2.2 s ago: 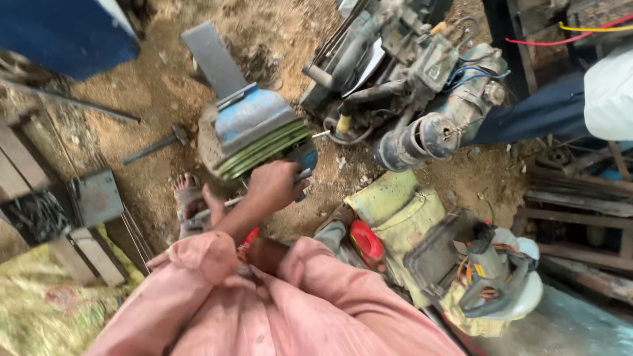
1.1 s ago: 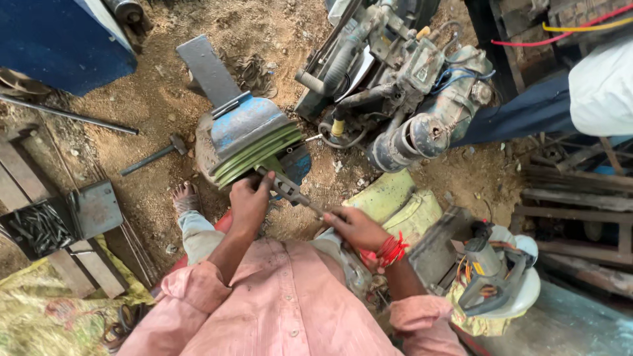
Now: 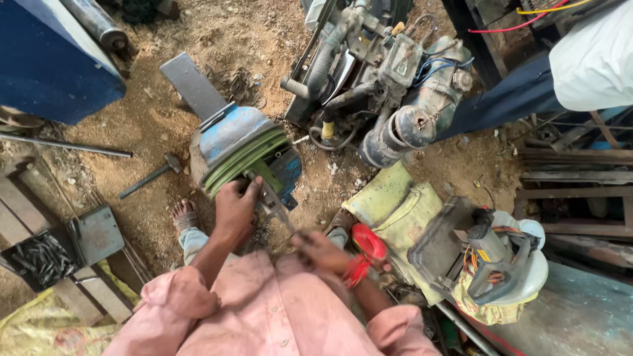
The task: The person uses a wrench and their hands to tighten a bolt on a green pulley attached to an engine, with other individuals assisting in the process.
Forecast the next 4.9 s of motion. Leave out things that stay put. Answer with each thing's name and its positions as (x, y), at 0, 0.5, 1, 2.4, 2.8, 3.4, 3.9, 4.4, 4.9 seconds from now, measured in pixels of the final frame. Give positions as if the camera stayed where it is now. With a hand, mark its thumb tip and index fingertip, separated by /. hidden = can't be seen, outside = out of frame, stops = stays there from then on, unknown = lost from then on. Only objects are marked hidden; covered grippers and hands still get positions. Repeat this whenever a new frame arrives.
metal tap wrench: (271, 201) (272, 185) (272, 170) (274, 188) (276, 184) (275, 190) (268, 186) (273, 188) (277, 189)
left hand: (261, 178)/(258, 186) (264, 170)/(260, 174) (267, 160)/(258, 172) (256, 178)/(258, 185) (260, 177)/(260, 184) (276, 174)/(273, 175) (285, 169)/(272, 174) (257, 173)/(255, 182) (269, 170)/(264, 175)
right hand: (291, 241)/(287, 243) (284, 168)/(284, 173) (271, 187)/(276, 192) (319, 205)/(322, 212) (329, 190)/(333, 193) (258, 240)/(258, 258) (243, 248)/(239, 256) (309, 205)/(309, 205) (295, 225)/(295, 239)

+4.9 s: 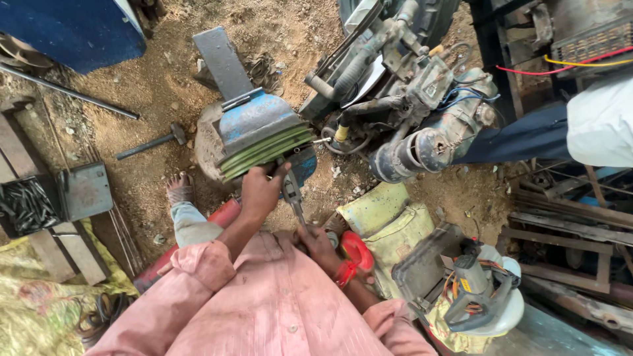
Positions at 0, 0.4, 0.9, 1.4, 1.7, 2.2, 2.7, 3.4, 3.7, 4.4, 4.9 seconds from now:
metal tap wrench: (290, 186) (267, 189) (269, 195) (287, 186) (287, 188) (260, 187) (289, 190) (286, 187) (263, 186) (286, 187) (286, 187)
left hand: (288, 166)/(280, 170) (309, 184)/(301, 179) (270, 176)/(265, 174) (274, 169)/(271, 175) (289, 166)/(281, 162) (314, 189)/(308, 183) (283, 174)/(273, 178) (298, 169)/(291, 169) (306, 195)/(294, 185) (280, 169)/(270, 179) (294, 174)/(287, 173)
right hand: (300, 226)/(297, 240) (183, 199)/(188, 205) (273, 236)/(266, 229) (324, 228)/(322, 231) (289, 240)/(286, 247) (190, 198)/(189, 187) (298, 237)/(294, 241) (252, 243)/(245, 246) (176, 199)/(170, 206) (319, 231)/(313, 241) (263, 243)/(254, 251)

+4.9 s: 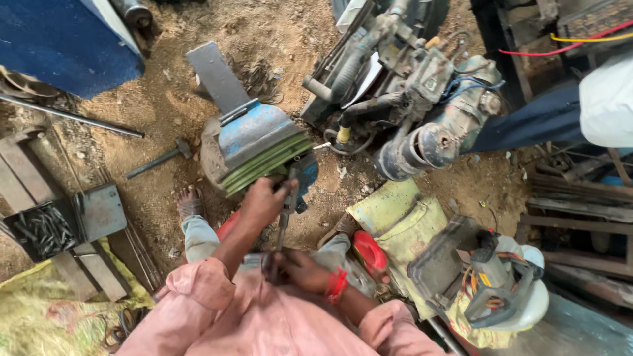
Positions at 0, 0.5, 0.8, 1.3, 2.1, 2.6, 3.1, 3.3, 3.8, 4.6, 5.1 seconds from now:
metal tap wrench: (290, 196) (284, 188) (288, 195) (293, 190) (290, 194) (294, 187) (293, 194) (292, 198) (300, 176) (308, 171) (299, 185)
left hand: (296, 182)/(290, 181) (302, 187)/(292, 181) (283, 185)/(277, 190) (286, 189)/(287, 199) (292, 174)/(289, 183) (281, 191)/(282, 196) (290, 171)/(286, 165) (281, 180)/(280, 191) (283, 180)/(279, 175) (279, 171)/(285, 183) (292, 195)/(285, 208)
right hand: (271, 254)/(264, 262) (250, 245)/(246, 249) (305, 242)/(301, 251) (348, 195)/(347, 191) (296, 259)/(293, 253) (339, 165)/(338, 153) (306, 259)/(311, 250) (335, 231)/(337, 225) (335, 168)/(336, 137) (341, 150)/(341, 131) (333, 165)/(323, 153)

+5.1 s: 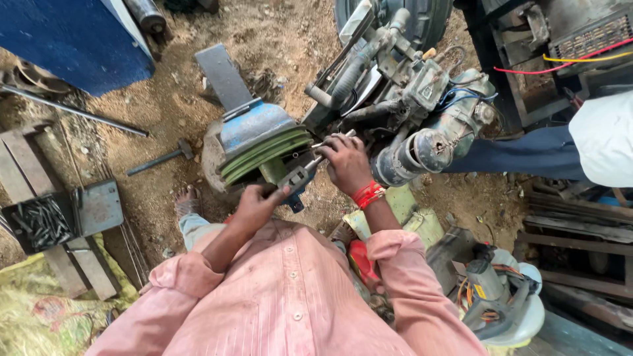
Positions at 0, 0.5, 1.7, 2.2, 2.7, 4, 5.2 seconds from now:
metal tap wrench: (295, 179) (291, 182) (289, 180) (289, 188) (289, 180) (288, 187) (288, 193)
left hand: (288, 188)/(280, 202) (282, 192)/(279, 200) (282, 194)/(279, 202) (283, 166)/(283, 166) (276, 188)/(273, 199) (270, 174)/(272, 180) (276, 181)/(275, 189)
right hand: (329, 161)/(319, 149) (331, 160)/(326, 154) (327, 139)/(321, 135) (304, 245)/(312, 240) (339, 147)/(328, 138) (320, 224)/(329, 221) (331, 208)/(336, 209)

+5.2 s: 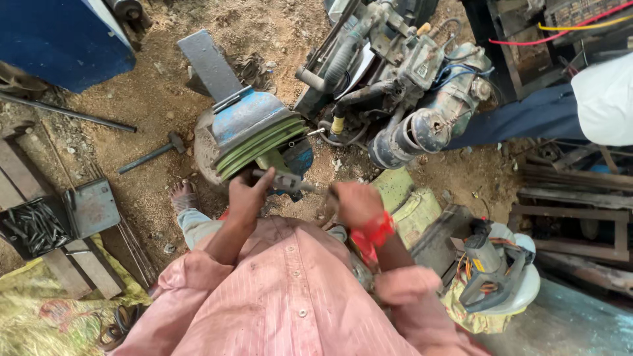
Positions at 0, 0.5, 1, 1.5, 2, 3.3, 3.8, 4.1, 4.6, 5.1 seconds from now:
metal tap wrench: (286, 182) (288, 172) (284, 178) (283, 170) (283, 179) (287, 173) (285, 178) (311, 183) (322, 200) (328, 200)
left hand: (273, 171)/(272, 179) (277, 179)/(278, 185) (268, 171)/(269, 176) (273, 185)/(273, 197) (267, 177)/(266, 174) (271, 175)/(272, 187) (252, 183)/(264, 186) (283, 186)/(273, 166) (274, 174)/(253, 179) (264, 176)/(243, 180)
right hand: (330, 195)/(336, 195) (327, 150)/(322, 141) (322, 202)/(326, 195) (314, 134)/(309, 134) (309, 219)/(316, 214) (321, 168)/(325, 154) (316, 209)/(323, 212) (331, 219)/(333, 218) (328, 238)/(328, 242) (329, 236)/(329, 247)

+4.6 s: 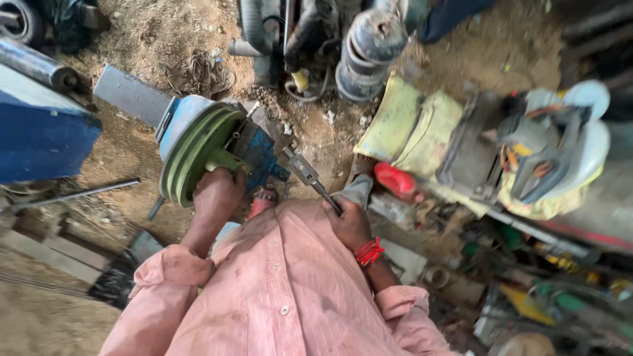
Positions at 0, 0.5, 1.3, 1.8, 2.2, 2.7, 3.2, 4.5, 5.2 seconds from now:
metal tap wrench: (303, 169) (308, 166) (229, 173) (249, 159) (245, 159) (249, 167) (247, 155) (251, 164) (243, 155)
left hand: (243, 168)/(228, 181) (237, 173)/(221, 186) (210, 184)/(220, 183) (250, 180)/(256, 178) (237, 176)/(255, 187) (228, 158)/(236, 156) (238, 169)/(249, 175) (223, 157)/(231, 154) (242, 168)/(250, 170)
right hand: (324, 204)/(329, 206) (325, 201)/(332, 211) (259, 161)/(280, 145) (259, 131)/(259, 110) (254, 130)/(258, 106) (294, 205)/(301, 198) (265, 100)/(258, 96) (289, 184)/(296, 170) (251, 115)/(246, 113)

